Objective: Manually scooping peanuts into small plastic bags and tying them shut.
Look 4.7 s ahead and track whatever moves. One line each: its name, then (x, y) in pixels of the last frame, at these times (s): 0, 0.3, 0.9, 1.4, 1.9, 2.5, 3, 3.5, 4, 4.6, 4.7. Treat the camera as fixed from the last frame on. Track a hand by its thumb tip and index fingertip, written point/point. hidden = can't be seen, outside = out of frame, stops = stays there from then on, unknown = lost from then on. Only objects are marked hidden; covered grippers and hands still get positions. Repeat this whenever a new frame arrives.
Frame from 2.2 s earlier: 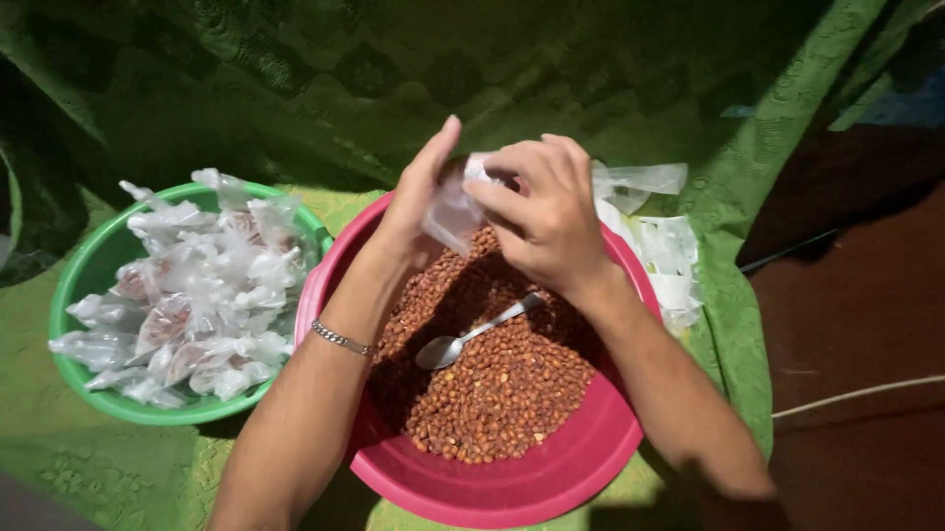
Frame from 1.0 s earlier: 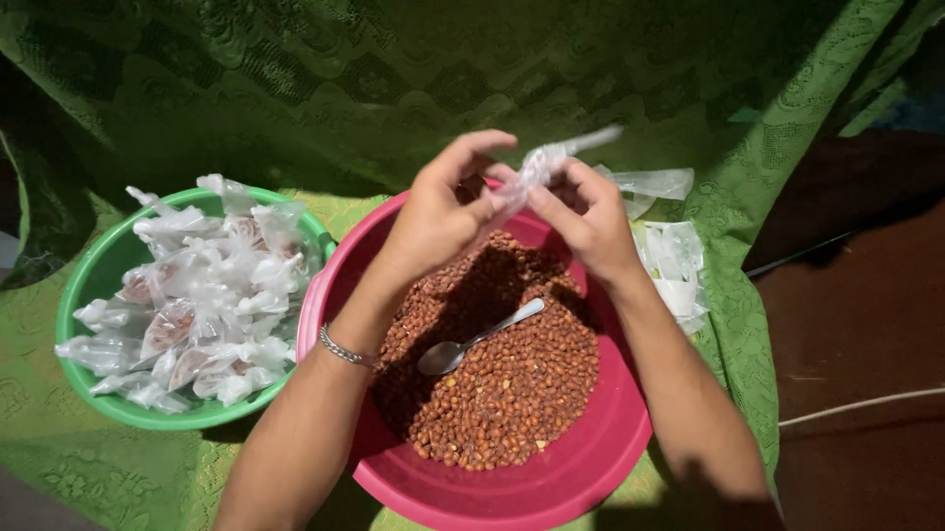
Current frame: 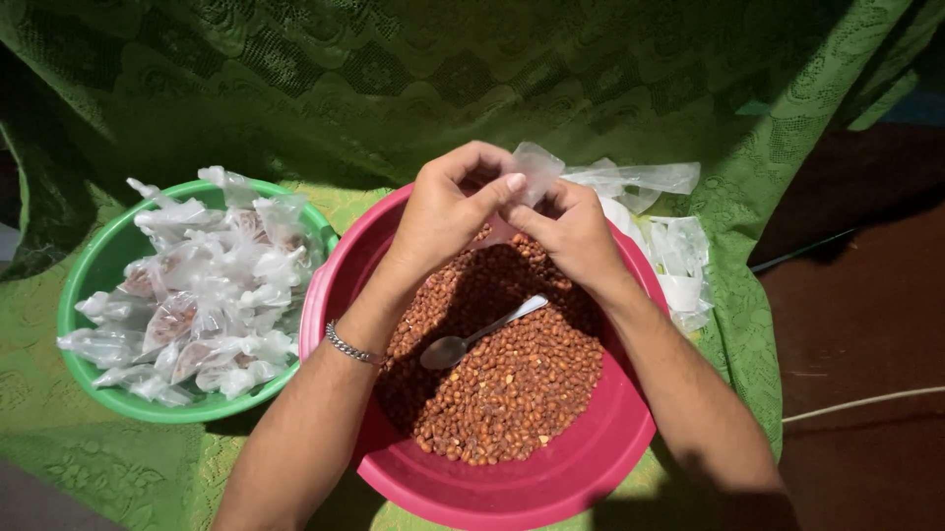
small clear plastic bag: (529, 180) (486, 177) (505, 180) (517, 186) (510, 208) (512, 245) (519, 287) (537, 286) (550, 271) (554, 251) (555, 248)
metal spoon: (478, 335) (478, 335) (460, 303) (482, 273) (482, 294) (551, 298) (618, 287) (610, 284) (617, 262) (620, 239) (622, 236)
left hand: (524, 181)/(521, 167) (484, 157)/(486, 148) (504, 176)/(501, 163) (513, 184)/(506, 175) (508, 207)/(501, 197) (518, 242)/(512, 231) (540, 282)/(537, 280) (543, 268)/(534, 279) (541, 253)/(546, 261) (544, 235)/(546, 241) (542, 233)/(544, 239)
right hand: (499, 208)/(514, 211) (494, 293)/(498, 282) (496, 306)/(507, 296) (513, 281)/(525, 276) (491, 306)/(505, 294) (587, 298)/(595, 300) (648, 285)/(655, 300) (638, 283)/(662, 292) (647, 257)/(654, 252) (649, 241)/(662, 221) (649, 240)/(665, 226)

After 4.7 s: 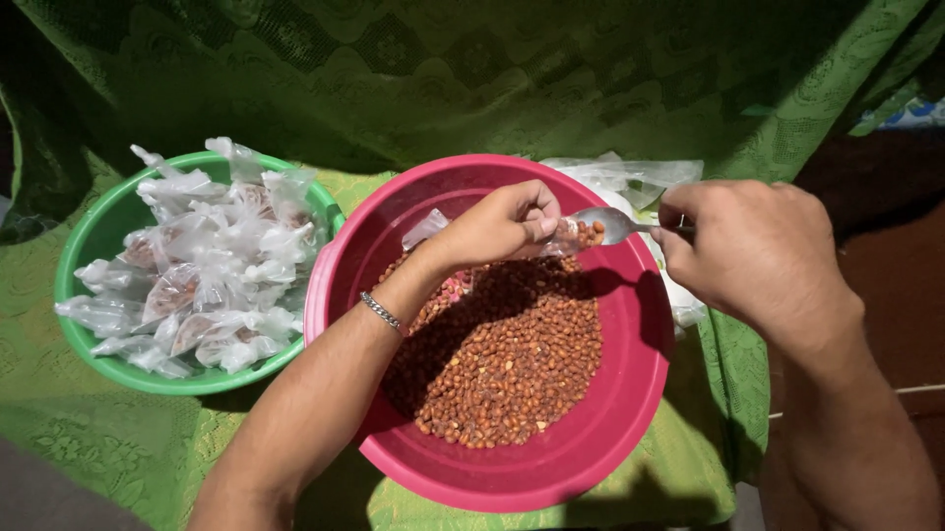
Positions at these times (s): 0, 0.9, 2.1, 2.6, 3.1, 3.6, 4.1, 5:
small clear plastic bag: (561, 237) (545, 189) (576, 188) (496, 79) (512, 220) (513, 220) (503, 246) (531, 252)
metal spoon: (632, 226) (636, 152) (733, 153) (517, 246) (516, 296) stops
left hand: (548, 222)/(551, 228) (542, 176)/(545, 172) (561, 205)/(557, 223) (466, 112)/(473, 132) (516, 226)/(506, 234) (512, 219)/(520, 203) (550, 225)/(558, 206) (516, 217)/(508, 222)
right hand: (656, 232)/(671, 219) (661, 172)/(669, 174) (654, 157)/(648, 161) (524, 267)/(531, 271) (508, 249)/(518, 200) (540, 211)/(531, 213) (546, 210)/(544, 223) (521, 218)/(515, 233)

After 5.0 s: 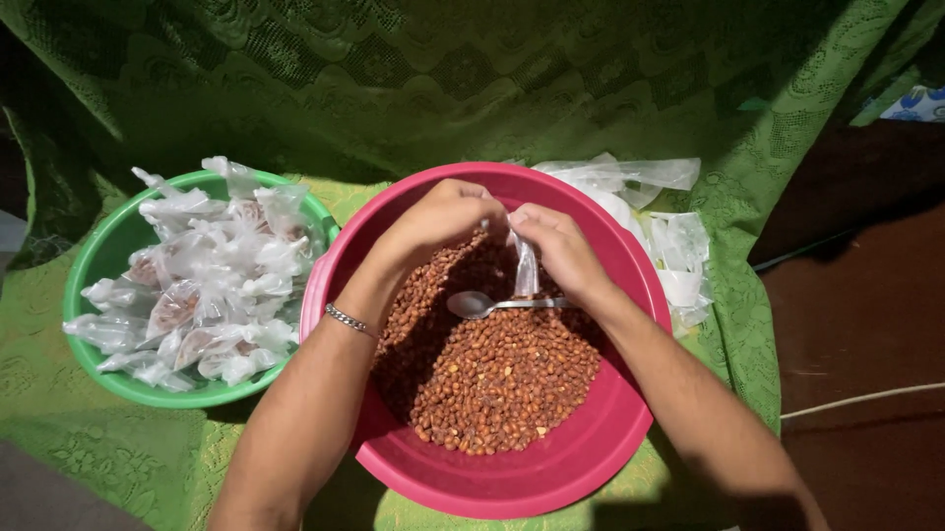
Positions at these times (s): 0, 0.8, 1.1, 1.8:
small clear plastic bag: (523, 258) (509, 210) (514, 207) (538, 236)
left hand: (505, 223)/(499, 228) (525, 215)/(527, 214) (535, 211)/(536, 214) (537, 214)/(543, 204)
right hand: (511, 224)/(506, 239) (523, 217)/(530, 206) (520, 219)/(523, 206) (543, 220)/(541, 217)

